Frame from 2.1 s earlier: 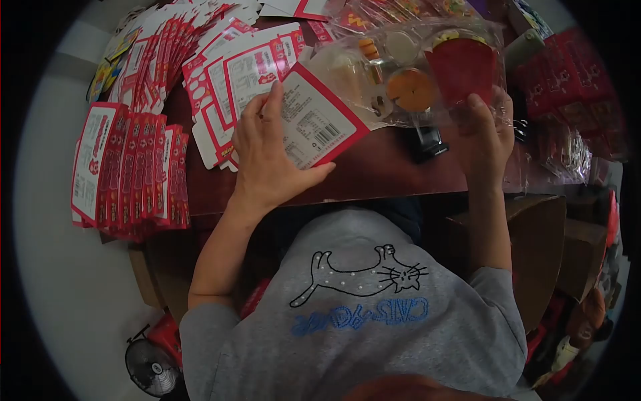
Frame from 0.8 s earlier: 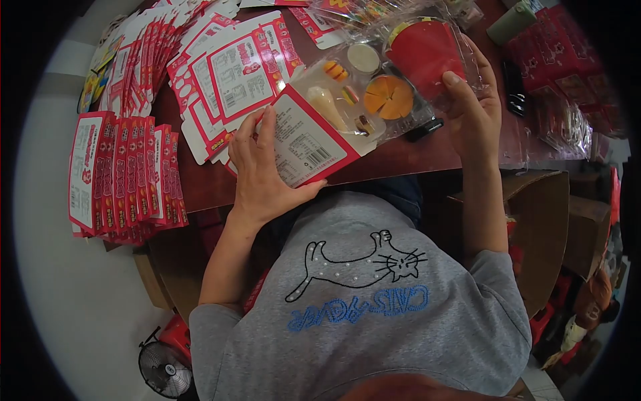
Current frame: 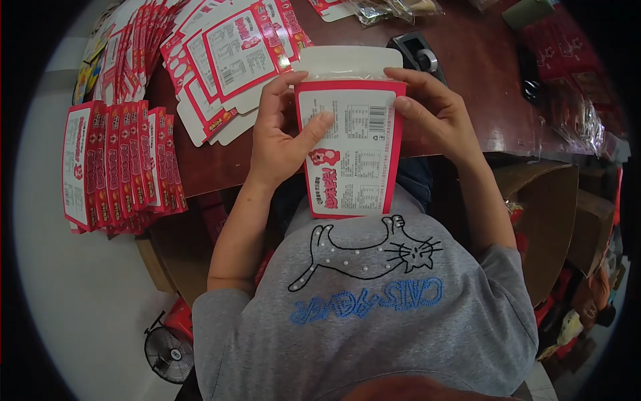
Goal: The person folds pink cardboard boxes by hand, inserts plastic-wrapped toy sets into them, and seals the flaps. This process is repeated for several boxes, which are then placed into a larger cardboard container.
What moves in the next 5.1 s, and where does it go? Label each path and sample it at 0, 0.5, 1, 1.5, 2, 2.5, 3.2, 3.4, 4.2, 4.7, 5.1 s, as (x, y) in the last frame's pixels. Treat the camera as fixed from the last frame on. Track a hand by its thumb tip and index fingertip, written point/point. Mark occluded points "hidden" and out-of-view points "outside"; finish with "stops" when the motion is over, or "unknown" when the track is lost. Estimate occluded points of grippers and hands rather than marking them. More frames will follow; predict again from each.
pink cardboard box: (348, 145) (351, 154) (365, 159) (311, 136) (327, 135) (322, 145) (314, 123) (331, 128) (235, 106) (59, 153) (61, 183)
pink cardboard box: (243, 48) (243, 48) (243, 48) (243, 48) (243, 48) (243, 48) (243, 48) (243, 48) (243, 48) (244, 52) (268, 21)
left hand: (329, 117)/(303, 69) (309, 96)/(309, 90) (333, 116)/(331, 102) (348, 123)/(336, 75) (338, 170)/(368, 130) (332, 180)/(374, 145) (299, 157)/(359, 150) (339, 170)/(384, 140) (319, 127)/(326, 51) (62, 145)/(53, 143) (137, 88)/(115, 69)
right hand: (401, 101)/(395, 63) (381, 102)/(372, 92) (418, 120)/(404, 113) (452, 102)/(449, 101) (439, 138)/(435, 126) (391, 141)/(392, 123) (455, 113)/(451, 111) (453, 126)/(453, 123) (379, 104)/(389, 83) (266, 47)/(298, 18) (295, 10)/(310, 4)

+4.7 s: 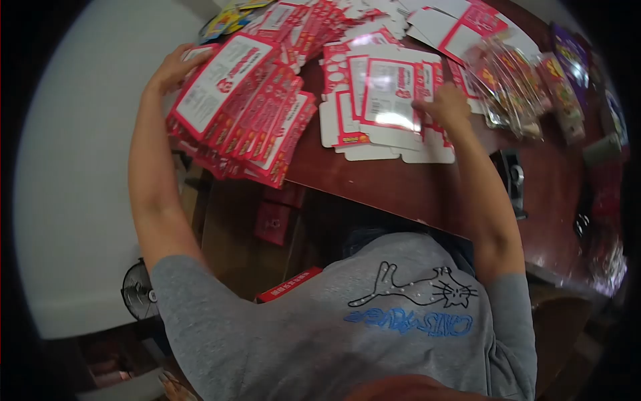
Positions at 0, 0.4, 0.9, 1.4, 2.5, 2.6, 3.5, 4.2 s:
pink cardboard box: (197, 58) (184, 81) stops
pink cardboard box: (396, 97) (429, 87) (419, 109) (453, 158) (439, 204) (439, 206) (438, 194) (430, 152)
left hand: (209, 54)/(195, 46) (360, 76)/(348, 47) (402, 91)/(414, 79) (450, 130)/(442, 118) (422, 146)/(419, 127) (424, 138)/(422, 130) (427, 151)/(426, 147) (407, 164)/(454, 146)
right hand: (415, 104)/(445, 95) (452, 91)/(461, 91) (472, 126)/(470, 126) (483, 175)/(484, 163) (482, 168)/(482, 150) (480, 166)/(478, 154) (467, 172)/(466, 158) (503, 80)/(511, 67)

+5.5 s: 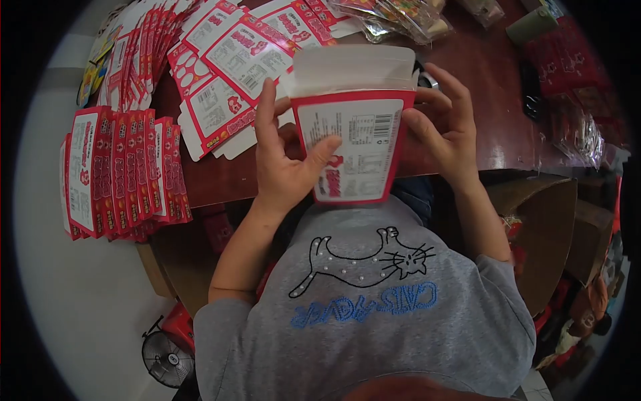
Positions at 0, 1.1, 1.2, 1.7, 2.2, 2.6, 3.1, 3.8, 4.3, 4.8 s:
pink cardboard box: (353, 142) (363, 180) (353, 163) (306, 147) (333, 157) (332, 158) (333, 141) (343, 147) (342, 144) (37, 204)
left hand: (340, 141)/(270, 84) (336, 144)/(335, 131) (320, 115)/(321, 97) (346, 144)/(339, 88) (342, 196)/(389, 165) (344, 194)/(390, 169) (347, 167)/(304, 79) (365, 200)/(401, 164) (359, 195)/(389, 171) (78, 133)/(56, 115)
right hand: (407, 119)/(423, 66) (411, 145)/(400, 130) (453, 131)/(451, 100) (458, 132)/(454, 133) (443, 164)/(440, 150) (400, 168)/(402, 150) (448, 130)/(446, 130) (418, 189)/(417, 167) (416, 169)/(427, 163) (401, 108)/(407, 83)

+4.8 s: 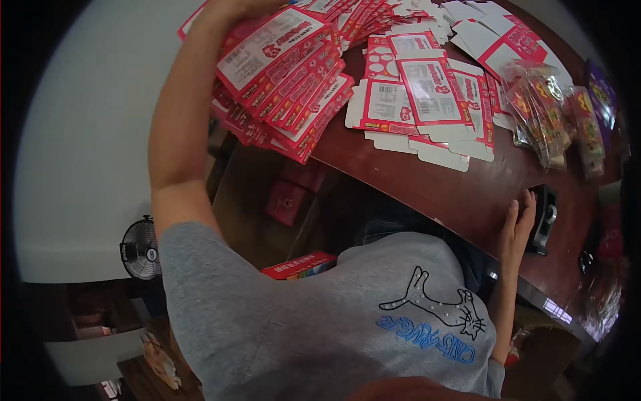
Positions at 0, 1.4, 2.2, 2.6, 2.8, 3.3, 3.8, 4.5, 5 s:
pink cardboard box: (205, 20) (232, 36) stops
pink cardboard box: (436, 92) (479, 201) (458, 221) (455, 222) (457, 219) (438, 172) (435, 166) (457, 167) (478, 176)
plastic-wrapped toy food set: hidden hidden hidden hidden hidden (552, 107) (549, 94) (557, 174) (515, 161)
left hand: (305, 19)/outside (482, 187)/(477, 161) (465, 184)/(473, 153) (471, 161)/(469, 159) (478, 158)/(472, 152) (433, 136)/(432, 105) (430, 190)/(480, 172) (466, 205)/(481, 130) (483, 221)/(497, 137)
right hand: (517, 203)/(527, 189) (508, 205)/(516, 188) (503, 203)/(506, 178) (504, 192)/(502, 180) (508, 178)/(505, 176) (545, 130)/(560, 116) (561, 106)/(564, 99) (584, 197)/(602, 185) (537, 196)/(568, 176)

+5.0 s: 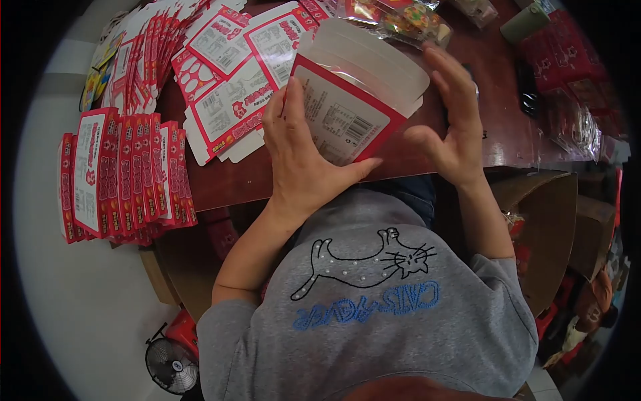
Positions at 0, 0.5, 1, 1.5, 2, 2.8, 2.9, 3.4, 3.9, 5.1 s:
pink cardboard box: (340, 112) (360, 170) (367, 175) (331, 132) (336, 132) (387, 126) (388, 126) (393, 134) (379, 139) (381, 117)
black tape dispenser: (461, 102) (461, 102) (461, 102) (461, 102) (461, 102) (464, 90) stops
black smartphone: (527, 88) (527, 88) (527, 88) (527, 88) (518, 70) (497, 81) stops
left hand: (369, 163)/(304, 76) (318, 125)/(311, 103) (343, 126)/(337, 118) (325, 67)/(321, 51) (358, 133)/(343, 73) (392, 154)/(424, 111) (389, 155)/(424, 114) (389, 169)/(431, 136) (372, 174)/(423, 143) (357, 153)/(419, 157)
right hand: (413, 96)/(439, 46) (406, 126)/(397, 102) (399, 120)/(395, 117) (547, 113)/(559, 113) (510, 78)/(535, 72) (455, 125)/(483, 111) (460, 114)/(478, 105) (473, 132)/(473, 131) (439, 157)/(435, 128) (480, 122)/(478, 121)

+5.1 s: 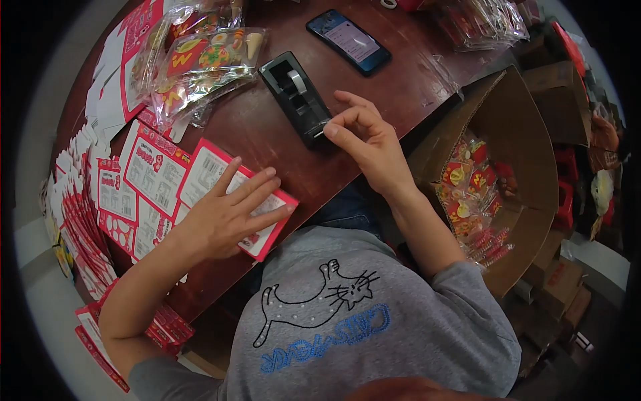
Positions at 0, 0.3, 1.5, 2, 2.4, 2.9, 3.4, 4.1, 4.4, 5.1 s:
pink cardboard box: (236, 200) (235, 203) (85, 323) hidden hidden hidden hidden hidden hidden hidden
pink cardboard box: (155, 170) (155, 170) (155, 170) (153, 172) (159, 171) (197, 229) (251, 222) (243, 262) (244, 259) (201, 204)
plastic-wrapped toy food set: (212, 54) (212, 54) (212, 54) (212, 54) (212, 54) (212, 54) (212, 54) (212, 54) (212, 54) (191, 64)
left hand: (242, 241)/(289, 212) (269, 234)/(270, 172) (98, 303)/(58, 290) (138, 242)/(113, 229) (146, 223)/(105, 215) (163, 242)/(157, 213) (230, 249)/(236, 228) (174, 243)/(175, 232) (182, 237)/(179, 228) (192, 259)/(191, 209)
right hand: (327, 131)/(328, 128) (346, 140)/(350, 138) (246, 187)/(244, 172) (159, 182)/(167, 136) (168, 177)/(174, 150) (211, 233)/(201, 200) (235, 192)/(227, 143) (218, 222)/(212, 210) (212, 212)/(217, 204) (170, 96)/(198, 70)

